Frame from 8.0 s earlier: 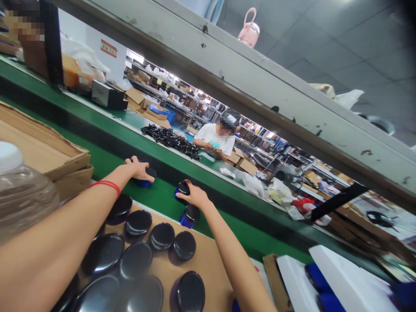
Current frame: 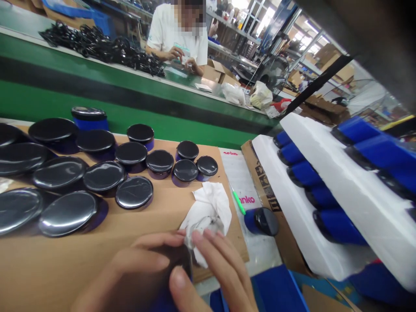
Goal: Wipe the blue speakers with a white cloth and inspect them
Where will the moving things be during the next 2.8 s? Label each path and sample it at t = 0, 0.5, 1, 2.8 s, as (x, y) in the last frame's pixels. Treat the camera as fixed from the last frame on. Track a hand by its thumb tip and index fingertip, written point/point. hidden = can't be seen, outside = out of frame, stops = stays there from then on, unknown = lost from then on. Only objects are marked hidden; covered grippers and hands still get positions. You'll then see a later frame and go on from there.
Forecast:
blue speaker with black top: hidden hidden (174, 277) (173, 263)

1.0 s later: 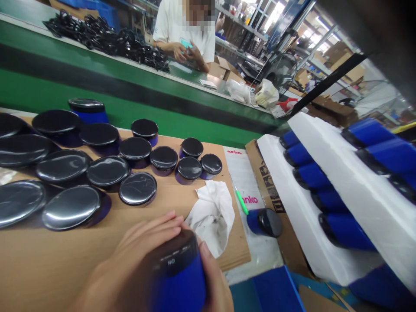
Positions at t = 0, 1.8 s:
blue speaker with black top: (177, 276) (178, 262)

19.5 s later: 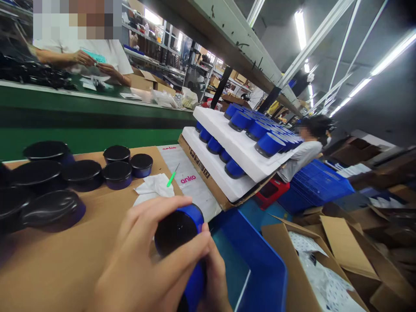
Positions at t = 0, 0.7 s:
blue speaker with black top: (190, 284) outside
blue speaker with black top: (179, 231) (246, 268)
left hand: (193, 234)/(214, 228) (251, 289)/(242, 270)
right hand: (204, 221)/(179, 208) (302, 299)/(258, 251)

